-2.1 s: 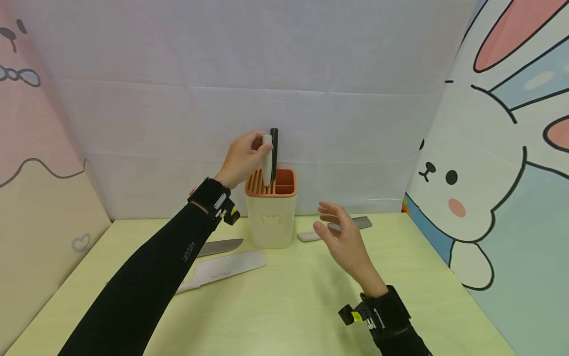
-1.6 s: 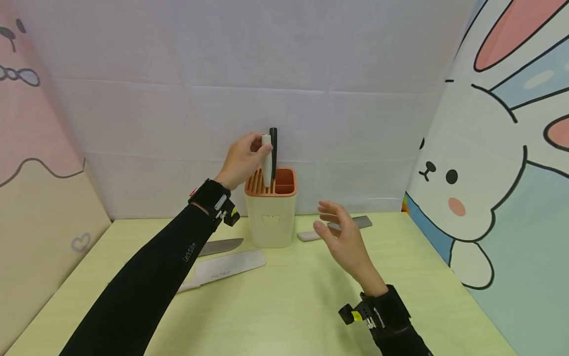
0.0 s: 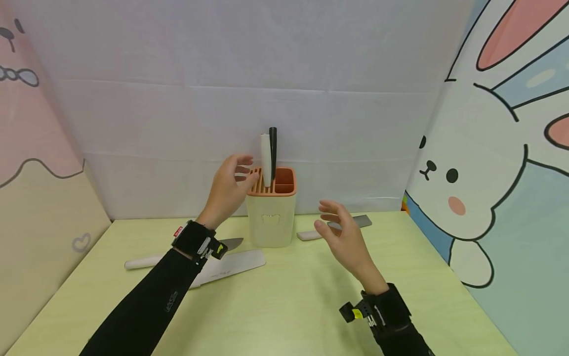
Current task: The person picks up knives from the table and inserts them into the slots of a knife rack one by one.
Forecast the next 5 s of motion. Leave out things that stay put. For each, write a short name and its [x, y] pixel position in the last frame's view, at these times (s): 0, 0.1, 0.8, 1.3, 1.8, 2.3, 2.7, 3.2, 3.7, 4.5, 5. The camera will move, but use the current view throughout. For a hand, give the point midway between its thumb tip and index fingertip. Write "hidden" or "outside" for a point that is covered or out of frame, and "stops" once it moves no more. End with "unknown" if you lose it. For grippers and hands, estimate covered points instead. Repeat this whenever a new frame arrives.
white-handled knife with narrow square-tipped blade: [336, 226] [336, 226] [336, 226] [336, 226] [336, 226] [336, 226] [336, 226] [336, 226] [336, 226] [342, 229] [317, 232]
left hand: [254, 166] [252, 171] [253, 220] [255, 236] [256, 242] stops
right hand: [317, 213] [317, 212] [324, 221] [325, 230] [322, 236] [318, 233] [314, 232] [315, 233] [316, 235] [316, 239] [310, 233]

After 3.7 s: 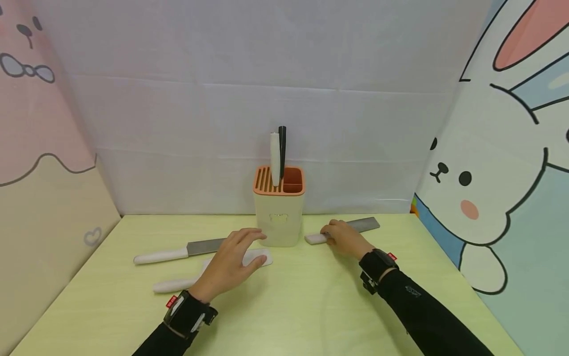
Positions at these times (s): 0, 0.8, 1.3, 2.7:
white-handled knife with narrow square-tipped blade: [347, 227] [351, 233] [326, 236] [310, 231]
right hand: [323, 237] [323, 242] [318, 237] [303, 226]

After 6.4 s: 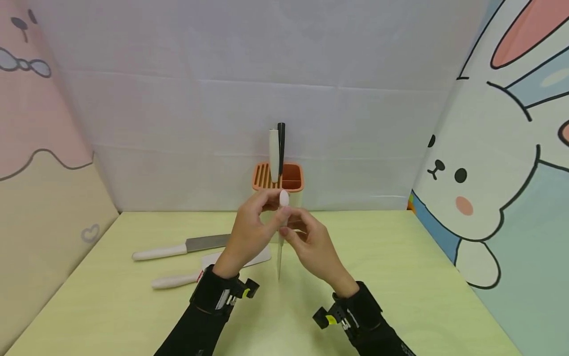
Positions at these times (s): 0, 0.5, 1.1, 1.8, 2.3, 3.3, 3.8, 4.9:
white-handled knife with narrow square-tipped blade: [281, 231] [281, 232] [280, 230] [280, 231] [279, 234] [266, 228] [264, 210] [258, 121]
left hand: [287, 203] [288, 203] [285, 203] [286, 203] [281, 204] [266, 197] [266, 176] [264, 74]
right hand: [280, 222] [280, 223] [280, 223] [279, 224] [282, 224] [304, 229] stops

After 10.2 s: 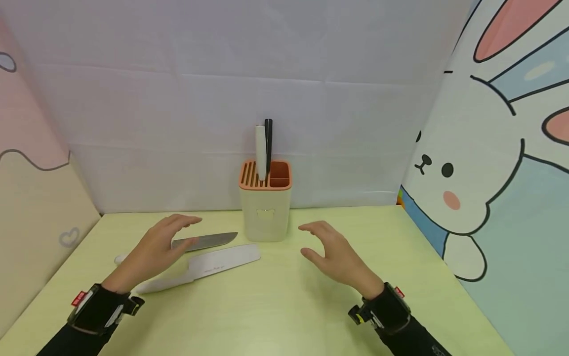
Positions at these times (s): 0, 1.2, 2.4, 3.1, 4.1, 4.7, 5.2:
white-handled cleaver with broad blade: [203, 267] [202, 266] [211, 268] [229, 268] [271, 270] [291, 270] [294, 270]
left hand: [199, 232] [174, 283] [183, 287] [203, 285] [245, 282] [266, 283] [270, 284]
right hand: [299, 239] [303, 261] stops

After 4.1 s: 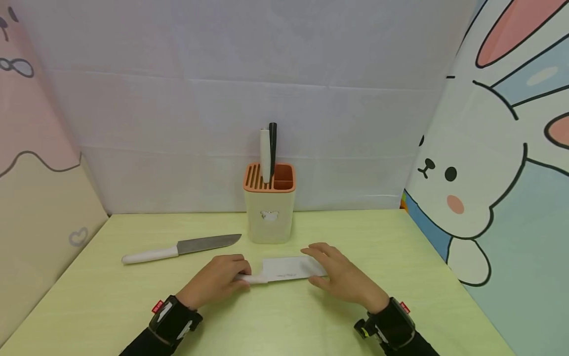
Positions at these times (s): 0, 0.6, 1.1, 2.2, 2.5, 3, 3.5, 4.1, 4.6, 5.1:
white-handled cleaver with broad blade: [274, 270] [293, 270] [297, 270] [298, 269] [298, 269] [298, 269] [303, 268] [303, 268] [304, 269] [309, 263]
left hand: [249, 283] [269, 284] [273, 285] [255, 242] [247, 241] [245, 242] stops
right hand: [305, 266] [304, 266] [304, 266] [282, 264] [272, 270] [268, 277] [268, 279] [269, 280] [269, 280] [273, 268]

